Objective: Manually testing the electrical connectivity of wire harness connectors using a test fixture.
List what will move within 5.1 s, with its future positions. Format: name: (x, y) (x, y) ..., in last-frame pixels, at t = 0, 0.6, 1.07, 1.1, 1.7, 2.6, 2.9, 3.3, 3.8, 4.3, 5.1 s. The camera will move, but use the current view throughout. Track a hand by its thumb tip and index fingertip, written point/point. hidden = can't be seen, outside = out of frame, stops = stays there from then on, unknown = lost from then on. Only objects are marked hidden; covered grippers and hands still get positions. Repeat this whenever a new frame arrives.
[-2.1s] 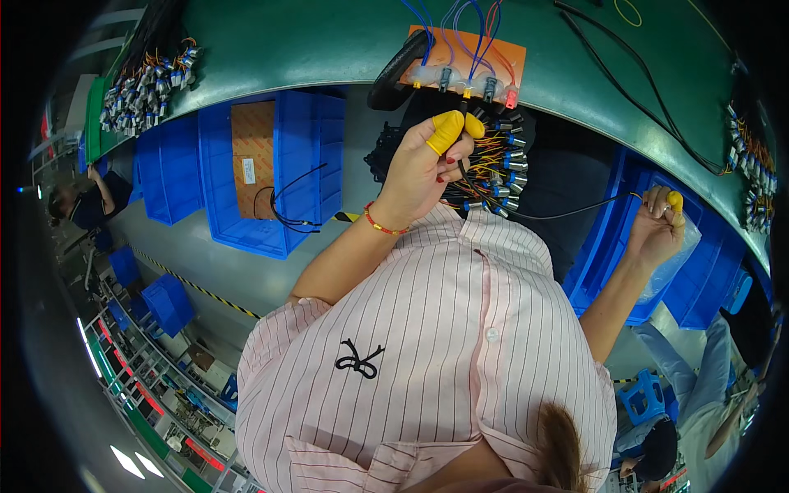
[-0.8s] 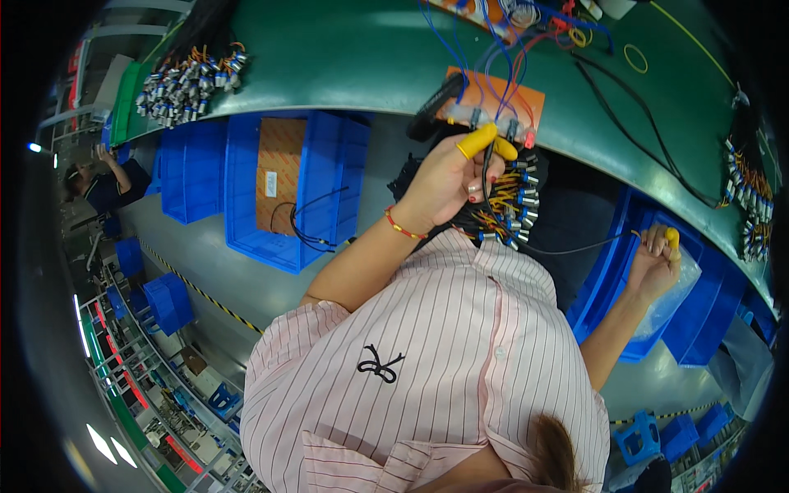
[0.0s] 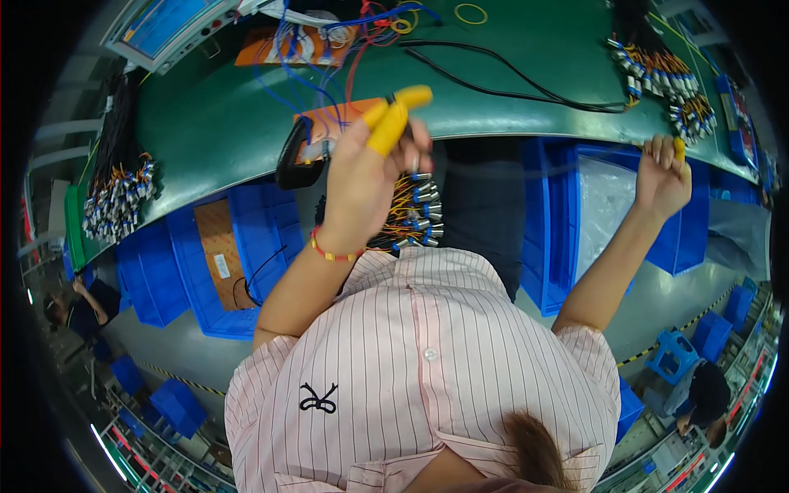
black cable with metal connectors: (524, 165) (541, 100) (507, 93) stops
black cable with metal connectors: hidden hidden hidden hidden (463, 175) (449, 227) (442, 225) (447, 220) (447, 240) (446, 238) (448, 232)
left hand: (393, 116)/(424, 104) (348, 233)/(349, 222) (374, 235)/(371, 224) (376, 232)/(373, 221) (353, 205)/(356, 190) (353, 182)/(369, 173) (345, 177)/(368, 164) (357, 180)/(372, 176) (341, 177)/(363, 174) (341, 176)/(362, 173) (346, 161)/(368, 170)
right hand: (679, 166)/(676, 145) (670, 104)/(661, 88) (491, 153)/(485, 122) (448, 185)/(439, 152) (640, 158)/(624, 148) (581, 167)/(570, 163) (572, 166)/(554, 151) (573, 163)/(552, 142) (571, 163)/(549, 144) (567, 166)/(550, 154) (576, 172)/(571, 174)

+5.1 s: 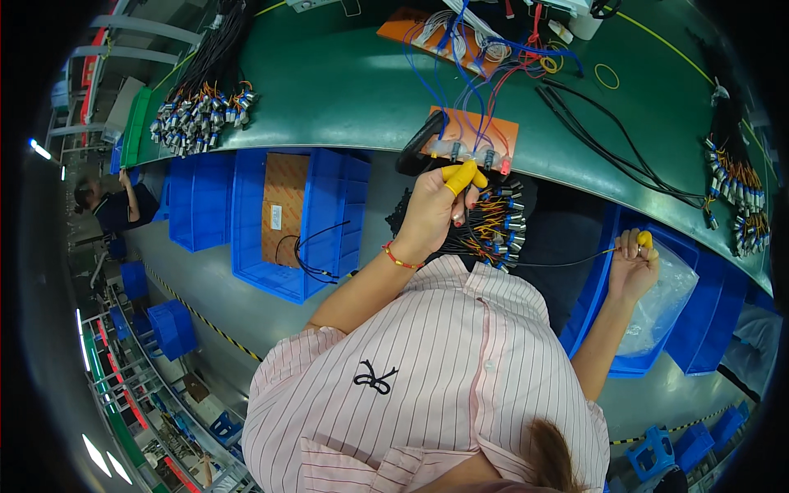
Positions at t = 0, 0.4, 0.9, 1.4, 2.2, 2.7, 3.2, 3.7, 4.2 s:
black cable with metal connectors: (524, 265) (579, 256) (624, 176) (622, 170) (622, 170) hidden hidden hidden hidden
black cable with metal connectors: hidden hidden hidden hidden hidden hidden hidden (463, 233) (555, 218)
tied bundle of black cables: (734, 154) (734, 154) (734, 154) (734, 164) (744, 168) stops
left hand: (465, 167)/(481, 183) (504, 177)/(518, 186) (554, 156)/(545, 114) (478, 237)/(491, 217) (445, 244)/(453, 222) (454, 254)/(460, 242) (439, 218)/(443, 206) (454, 236)/(463, 220) (464, 221)/(468, 211)
right hand: (647, 250)/(642, 250) (712, 272)/(706, 267) (734, 228)/(733, 208) (712, 160)/(730, 157) (694, 183)/(707, 159) (618, 193)/(622, 177) (470, 217)/(474, 205) (523, 245)/(521, 230) (690, 254)/(683, 243)

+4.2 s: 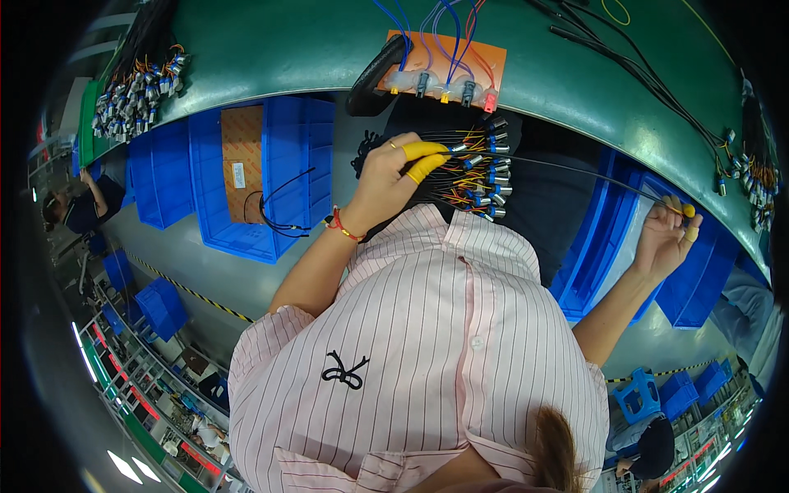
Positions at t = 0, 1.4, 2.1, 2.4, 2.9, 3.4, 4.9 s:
black cable with metal connectors: (549, 164) (512, 209) (508, 211) (510, 212) (562, 218) (631, 100) (632, 99)
left hand: (438, 166)/(442, 153) (439, 123)/(457, 133) (436, 103)/(464, 122) (442, 105)/(462, 127) (488, 137)/(511, 152) (539, 77)/(551, 58) (430, 148)/(434, 126)
right hand: (697, 222)/(691, 208) (645, 199)/(632, 173) (646, 201)/(634, 186) (651, 206)/(640, 195) (704, 246)/(703, 228) (744, 192)/(741, 180) (697, 237)/(700, 219)

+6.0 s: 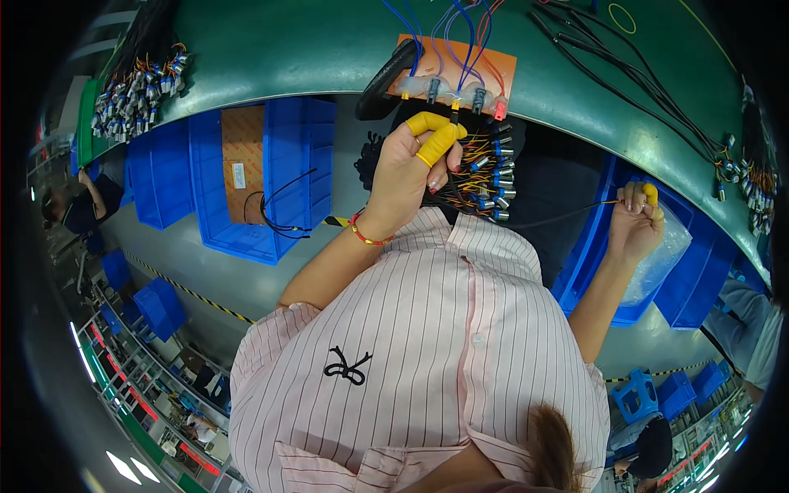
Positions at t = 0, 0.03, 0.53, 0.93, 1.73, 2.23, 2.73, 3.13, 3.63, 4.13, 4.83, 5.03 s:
black cable with metal connectors: (520, 226) (520, 233) (516, 247) (516, 248) (520, 248) (526, 235) (557, 230) (615, 124) (606, 104) (637, 117) stops
black cable with metal connectors: hidden hidden hidden hidden hidden hidden hidden hidden hidden hidden (506, 154) (574, 170)
left hand: (446, 128)/(461, 129) (446, 128)/(461, 128) (433, 124)/(458, 130) (439, 126)/(451, 134) (440, 120)/(455, 130) (448, 106)/(471, 128) (469, 166)/(478, 185) (529, 41)/(551, 35) (442, 192)/(456, 174) (438, 181)/(440, 175) (434, 165)/(443, 155) (422, 157)/(430, 145)

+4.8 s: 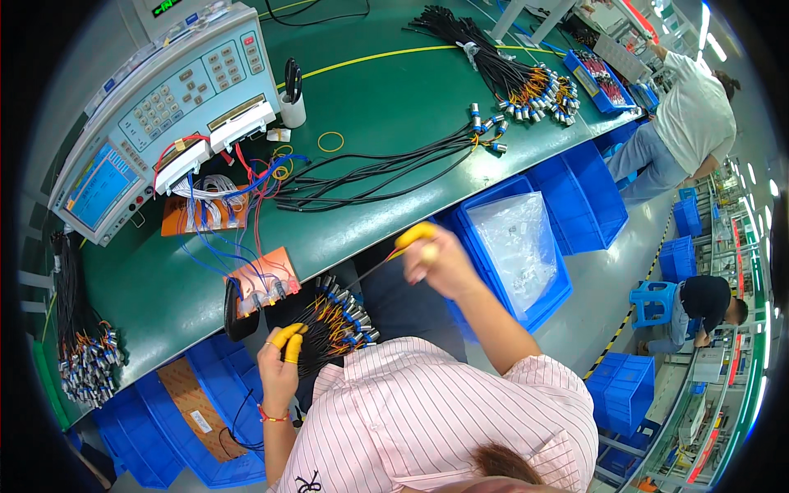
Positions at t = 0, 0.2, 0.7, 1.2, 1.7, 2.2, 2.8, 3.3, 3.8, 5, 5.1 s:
black cable with metal connectors: (327, 302) (375, 272) (366, 283) (374, 345) (374, 334) (372, 340) (374, 340) (389, 337) (394, 213) (392, 203) (392, 203)
left hand: (299, 339)/(300, 329) (289, 339)/(289, 329) (251, 339)/(258, 316) (279, 323)/(293, 313) (294, 311)/(306, 306) (281, 315)/(293, 308) (275, 304)/(296, 302) (306, 325)/(322, 332) (281, 248)/(281, 220) (330, 352)/(330, 343) (327, 351)/(328, 341)
right hand: (417, 251)/(404, 246) (500, 200)/(484, 199) (488, 200)/(476, 200) (443, 237)/(445, 245) (439, 239)/(431, 249) (434, 239)/(419, 245) (435, 237)/(431, 248) (464, 227)/(461, 239) (533, 145)/(521, 136) (344, 351)/(333, 332) (344, 352)/(336, 340)

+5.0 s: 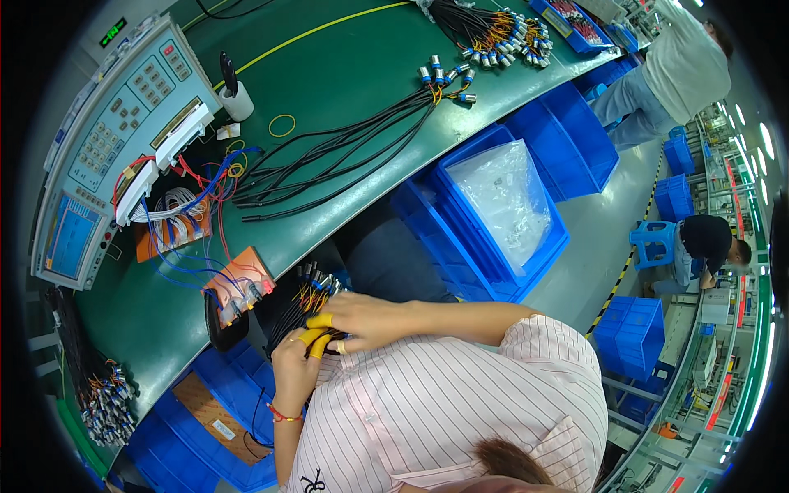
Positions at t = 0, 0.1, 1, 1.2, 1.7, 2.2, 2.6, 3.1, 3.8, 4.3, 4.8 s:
black cable with metal connectors: (314, 340) (311, 340) (367, 301) (373, 308) (370, 311) (371, 326) (371, 328) (373, 323) (381, 304) (386, 310) (366, 240)
left hand: (322, 344)/(321, 334) (318, 343)/(317, 332) (254, 335)/(266, 312) (265, 325)/(282, 307) (268, 316)/(283, 301) (261, 320)/(276, 312) (259, 320)/(274, 312) (252, 312)/(270, 305) (257, 300)/(276, 301) (304, 335)/(324, 341) (262, 288)/(265, 268)
right hand: (334, 341)/(319, 324) (335, 342)/(325, 330) (483, 174)/(476, 174) (471, 178)/(464, 179) (453, 183)/(442, 184) (446, 180)/(418, 175) (443, 180)/(416, 176) (441, 181)/(419, 179) (449, 179)/(448, 184) (473, 160)/(471, 162) (529, 122)/(523, 116)

